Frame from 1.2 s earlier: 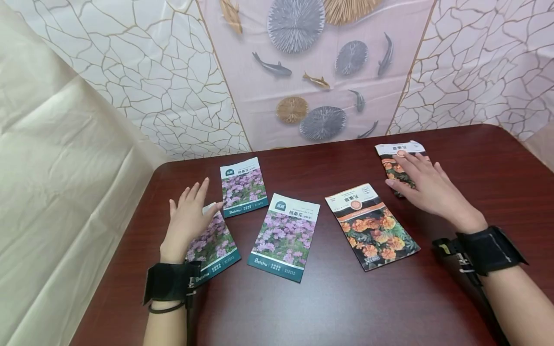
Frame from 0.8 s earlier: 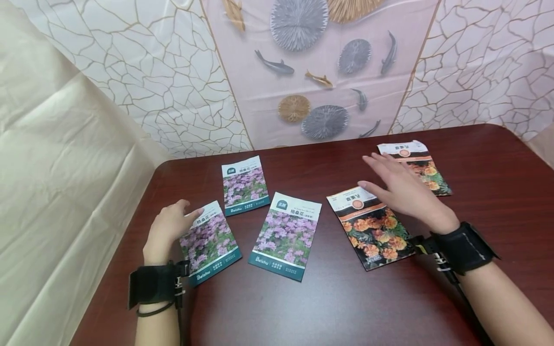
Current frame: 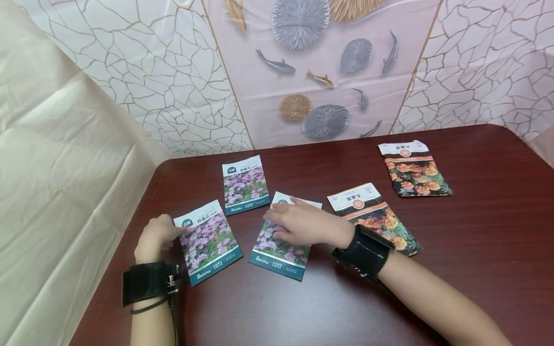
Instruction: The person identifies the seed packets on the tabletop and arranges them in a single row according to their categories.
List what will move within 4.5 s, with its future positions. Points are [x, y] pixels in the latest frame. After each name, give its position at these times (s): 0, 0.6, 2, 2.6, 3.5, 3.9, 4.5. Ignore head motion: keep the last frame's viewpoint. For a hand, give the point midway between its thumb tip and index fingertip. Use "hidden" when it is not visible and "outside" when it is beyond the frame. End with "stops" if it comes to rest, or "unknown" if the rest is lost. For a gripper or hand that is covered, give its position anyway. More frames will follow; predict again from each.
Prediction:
purple flower seed packet: [208, 242] [206, 241] [182, 217] [182, 217] [180, 216] stops
left hand: [191, 233] [191, 233] [171, 223] [180, 219] [202, 223] [198, 218] [196, 217]
right hand: [274, 227] [252, 263] [254, 254] [245, 273] [257, 257] [276, 243] [288, 234]

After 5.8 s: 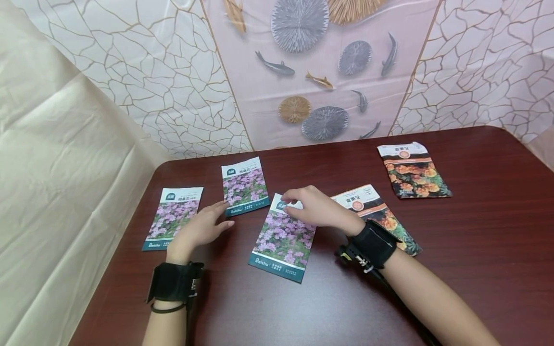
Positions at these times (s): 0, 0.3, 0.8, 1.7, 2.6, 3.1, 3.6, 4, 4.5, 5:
purple flower seed packet: [244, 185] [244, 185] [244, 186] [241, 183] [243, 188] [238, 185] [232, 182] [223, 190] [221, 206] [221, 214]
left hand: [237, 212] [242, 216] [241, 220] [242, 214] [233, 195] [229, 194] [218, 190] [210, 194] [209, 205] [208, 214]
right hand: [288, 205] [280, 196] [276, 197] [268, 200] [270, 207] [273, 220] [272, 220] [268, 225] [266, 234] [262, 242]

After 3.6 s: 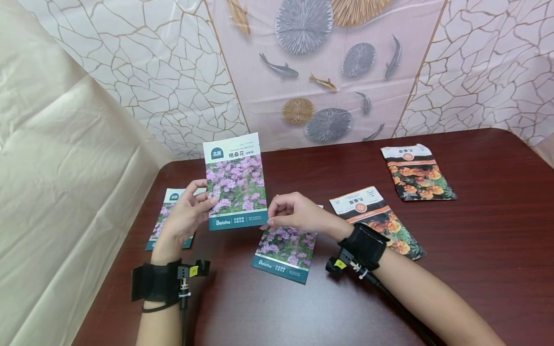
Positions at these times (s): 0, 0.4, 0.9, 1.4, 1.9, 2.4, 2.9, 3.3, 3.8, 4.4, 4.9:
purple flower seed packet: [235, 183] [227, 191] [224, 207] [224, 214] stops
left hand: [221, 191] [213, 195] [212, 205] [212, 214] [212, 218] [213, 219] [218, 214] [233, 223] [233, 220] [238, 216] [255, 216]
right hand: [275, 221] [271, 226] [269, 235] [265, 243] [257, 254] [256, 260] [254, 260] [254, 260] [256, 258] [272, 233] [306, 201]

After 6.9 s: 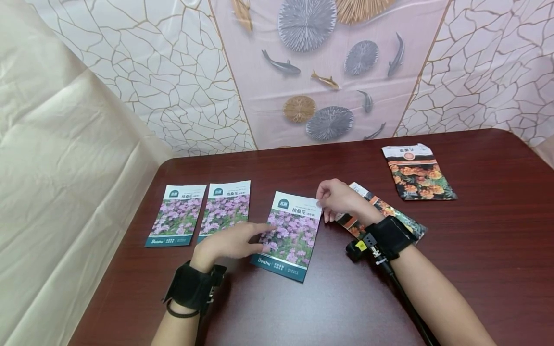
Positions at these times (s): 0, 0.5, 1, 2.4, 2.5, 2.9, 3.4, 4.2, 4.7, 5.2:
purple flower seed packet: [287, 235] [290, 228] [290, 217] [278, 192] [277, 194] [278, 203] [278, 208] stops
left hand: [278, 237] [267, 216] [268, 215] [260, 203] [260, 203] [260, 210] [265, 215] [265, 216] [274, 224] [275, 228]
right hand: [322, 202] [323, 194] [328, 184] [310, 207] [309, 209] [308, 214] stops

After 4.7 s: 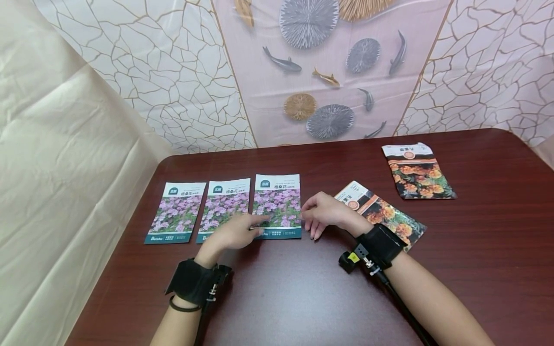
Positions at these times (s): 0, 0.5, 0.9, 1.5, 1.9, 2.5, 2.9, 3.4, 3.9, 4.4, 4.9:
orange marigold seed packet: [381, 214] [381, 214] [381, 214] [381, 214] [381, 214] [375, 224] [375, 223] [370, 218] [349, 193] [322, 190] [312, 190]
left hand: [274, 222] [275, 226] [280, 223] [300, 227] [304, 229] [307, 229] [307, 230] [305, 228] [302, 223] [302, 221] [294, 225]
right hand: [305, 215] [305, 215] [318, 196] [357, 184] [369, 189] [380, 200] [382, 199] [386, 191] [369, 174] [348, 173] [339, 175]

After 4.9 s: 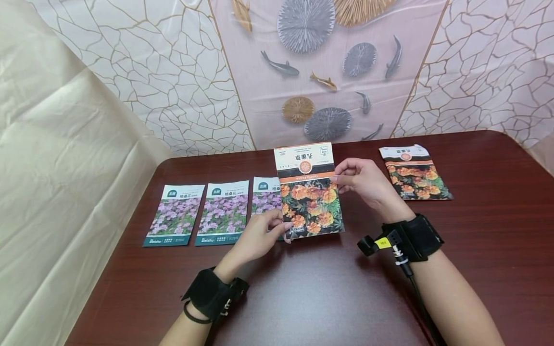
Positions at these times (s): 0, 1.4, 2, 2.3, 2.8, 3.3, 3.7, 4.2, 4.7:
orange marigold seed packet: [309, 191] [314, 185] [328, 193] [330, 200] [330, 205] stops
left hand: [292, 226] [295, 218] [296, 220] [306, 232] [312, 251] unknown
right hand: [337, 177] [342, 186] [355, 191] [354, 196] [354, 202] [354, 204] [354, 205] [356, 201] [378, 179]

